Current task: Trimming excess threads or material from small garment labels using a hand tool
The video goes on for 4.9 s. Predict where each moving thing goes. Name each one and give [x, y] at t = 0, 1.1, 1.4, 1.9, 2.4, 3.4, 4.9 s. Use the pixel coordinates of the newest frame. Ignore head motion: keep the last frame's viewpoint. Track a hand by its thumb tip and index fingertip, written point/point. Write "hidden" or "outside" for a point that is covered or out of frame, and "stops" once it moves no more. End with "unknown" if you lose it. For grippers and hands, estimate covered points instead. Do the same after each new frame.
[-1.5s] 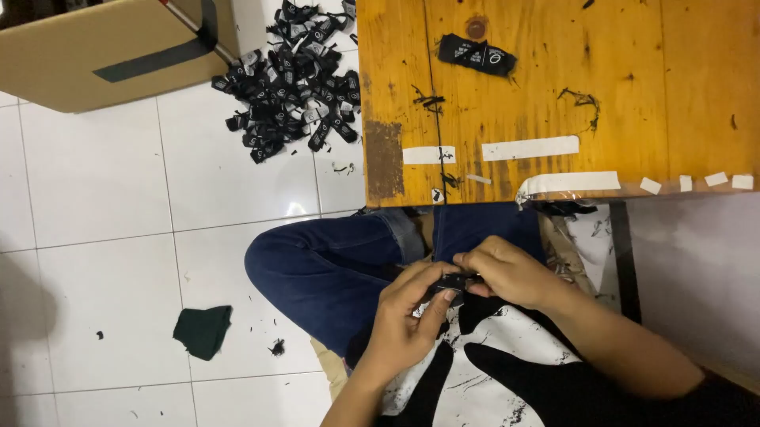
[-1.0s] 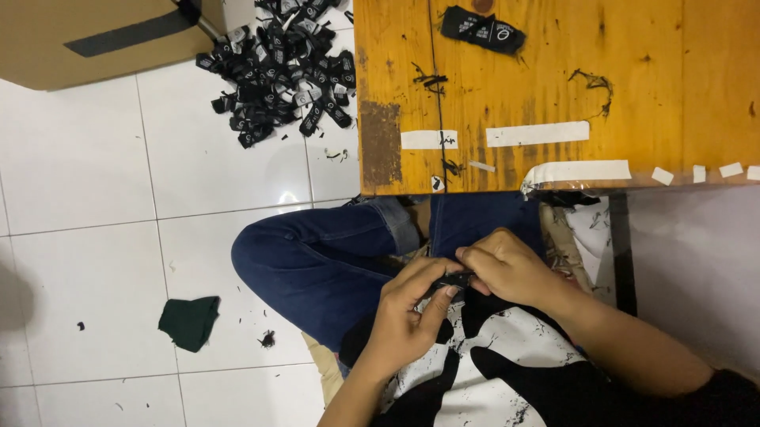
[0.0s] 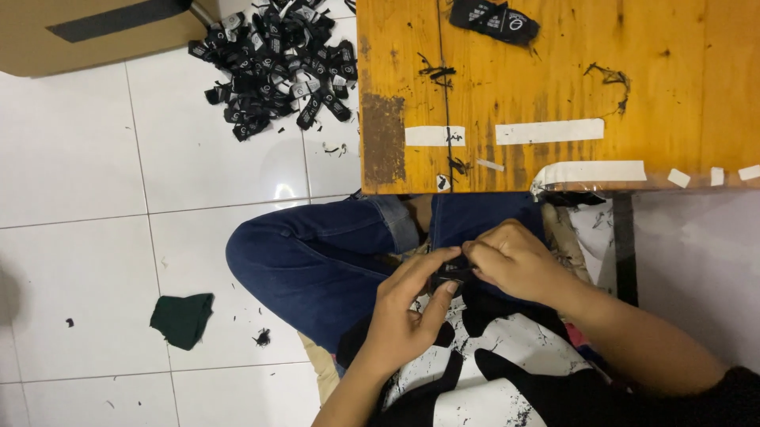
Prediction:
black fabric garment label: [450, 275] [445, 267] [447, 269] [445, 268] [430, 256] [424, 261] [427, 240]
black thread snips: [473, 268] [461, 262] [463, 264] [469, 267] [481, 238] [465, 242] [473, 235]
left hand: [451, 284]/[458, 252] [443, 263]/[451, 248] [450, 261]/[456, 254] [447, 261]/[453, 251] [441, 268]/[415, 224] [422, 257]/[407, 219] [432, 255]/[429, 241]
right hand: [467, 247]/[502, 278] [453, 241]/[480, 280] [459, 245]/[488, 279] [461, 246]/[487, 282] [449, 262]/[446, 252] [437, 259]/[431, 254] [442, 242]/[439, 233]

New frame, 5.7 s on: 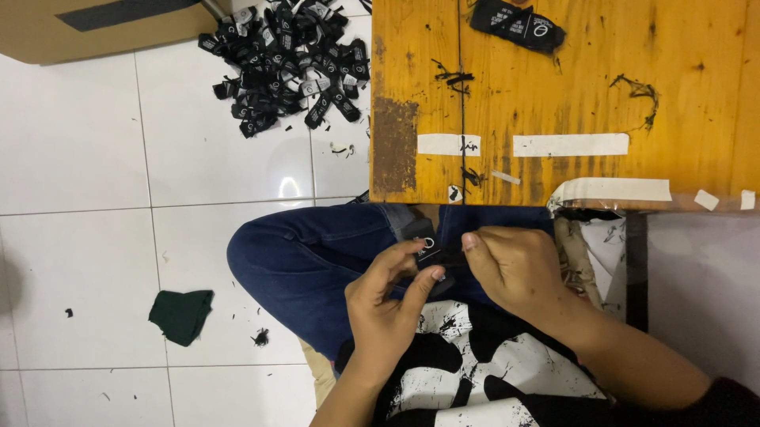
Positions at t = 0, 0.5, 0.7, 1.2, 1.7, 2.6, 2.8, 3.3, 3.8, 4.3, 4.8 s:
black fabric garment label: [429, 253] [435, 258] [438, 260] [441, 270] [439, 265] [429, 278] [431, 269] [424, 279] [376, 198] [372, 103] [383, 122]
black thread snips: [458, 253] [457, 261] [458, 263] [457, 269] [478, 245] [481, 265] [491, 258] [494, 257] [476, 150] [425, 111] [431, 116]
left hand: [440, 273]/[423, 245] [447, 274]/[446, 254] [449, 273]/[449, 256] [455, 280]/[451, 266] [451, 279]/[431, 234] [441, 284]/[440, 232] [438, 269]/[444, 240] [404, 254]/[417, 249] [396, 194]/[396, 194] [398, 98]/[395, 95] [407, 117]/[403, 116]
right hand: [471, 237]/[491, 273] [462, 239]/[487, 277] [458, 242]/[488, 279] [457, 250]/[487, 283] [504, 247]/[465, 266] [444, 280]/[435, 260] [443, 267]/[442, 245] [445, 268]/[449, 257] [501, 133]/[471, 186] [437, 93]/[433, 146] [440, 99]/[455, 152]

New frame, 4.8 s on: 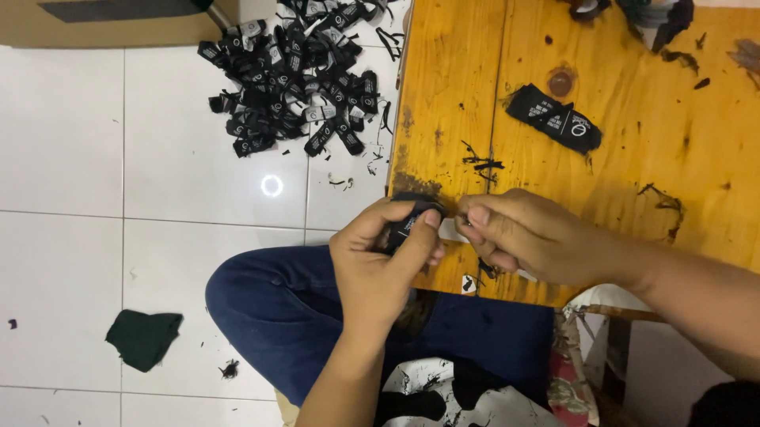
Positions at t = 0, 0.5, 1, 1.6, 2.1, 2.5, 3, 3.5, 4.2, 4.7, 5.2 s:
black thread snips: [461, 218] [457, 218] [454, 218] [454, 219] [456, 220] [455, 218] [455, 219] [455, 217] [455, 217] [457, 217] [518, 174]
left hand: [436, 218]/[430, 214] [429, 219]/[414, 225] [429, 219]/[415, 225] [438, 223]/[437, 229] [440, 223]/[434, 223] [443, 224]/[437, 224] [443, 226]/[437, 225] [442, 226]/[434, 223] [441, 223]/[436, 220] [442, 224]/[436, 223] [417, 212]/[427, 214]
right hand: [474, 205]/[482, 259] [468, 218]/[492, 255] [465, 218]/[492, 260] [466, 218]/[489, 258] [464, 206]/[506, 259] [463, 203]/[505, 257] [463, 201]/[507, 253] [464, 205]/[503, 257] [463, 200]/[492, 256] [463, 203]/[500, 257] [493, 204]/[478, 200]

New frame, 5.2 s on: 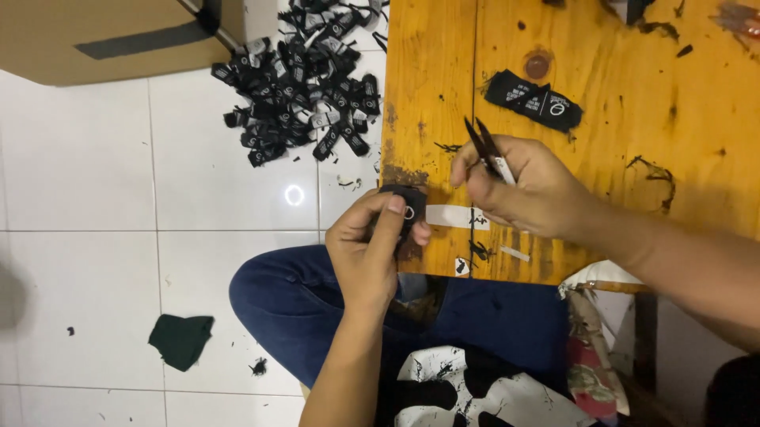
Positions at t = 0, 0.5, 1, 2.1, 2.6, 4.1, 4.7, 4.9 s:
black fabric garment label: [404, 209] [422, 210] [420, 208] [423, 216] [423, 210] [419, 207] [416, 213] [419, 215]
black thread snips: [490, 154] [499, 135] [488, 157] [483, 175] [483, 183] [477, 172] [477, 170] [480, 163]
left hand: [399, 197]/[410, 199] [427, 213]/[435, 205] [425, 211]/[436, 205] [394, 206]/[387, 175] [432, 205]/[417, 180] [440, 209]/[448, 211] stops
right hand: [468, 183]/[458, 182] [469, 152]/[462, 165] [444, 179]/[440, 175] [442, 193]/[436, 184] [439, 206]/[436, 191] [444, 196]/[439, 190] [440, 205]/[439, 193] [447, 191]/[441, 185]

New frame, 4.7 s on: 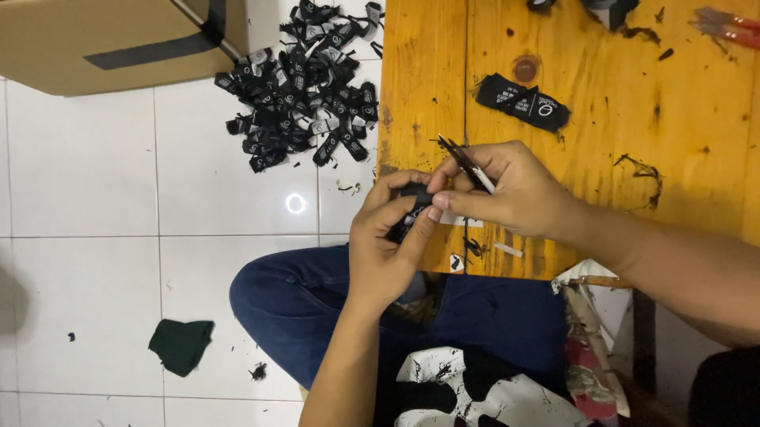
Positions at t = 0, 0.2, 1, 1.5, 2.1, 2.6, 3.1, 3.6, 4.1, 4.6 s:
black fabric garment label: [411, 209] [414, 210] [420, 212] [391, 203] [394, 206] [394, 207] [395, 206] [402, 207] stops
black thread snips: [469, 167] [472, 160] [492, 130] [435, 195] stops
left hand: [437, 208]/[441, 208] [436, 208]/[441, 205] [443, 208]/[451, 214] [407, 200]/[416, 206] [414, 196]/[421, 204] [413, 198]/[421, 204] [415, 200]/[422, 208] [423, 202]/[430, 210] stops
right hand: [434, 201]/[433, 189] [440, 187]/[435, 182] [470, 152]/[451, 148] [451, 180]/[447, 229] [444, 177]/[460, 229] [441, 178]/[463, 230] [440, 179]/[466, 229] [441, 176]/[461, 229] [440, 176]/[467, 228] [438, 171]/[469, 226]

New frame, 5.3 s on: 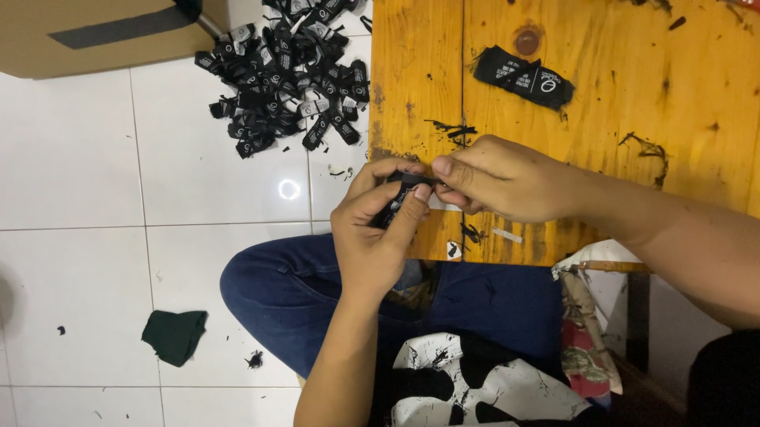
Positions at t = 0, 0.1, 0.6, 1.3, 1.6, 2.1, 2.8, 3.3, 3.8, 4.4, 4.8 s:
black thread snips: [436, 180] [435, 181] [438, 181] [442, 155] [430, 165] [431, 177] stops
left hand: [426, 187]/[431, 200] [427, 186]/[431, 199] [426, 187]/[431, 200] [422, 186]/[431, 192] [420, 186]/[431, 200] [414, 183]/[431, 192] [415, 184]/[431, 185] [416, 183]/[432, 184] [418, 185]/[432, 184] [420, 184]/[434, 187] [422, 185]/[434, 190]
right hand: [435, 154]/[465, 215] [434, 158]/[466, 215] [437, 154]/[470, 215] [460, 132]/[465, 199] [443, 149]/[455, 209] [434, 153]/[461, 216] [435, 149]/[470, 214] stops

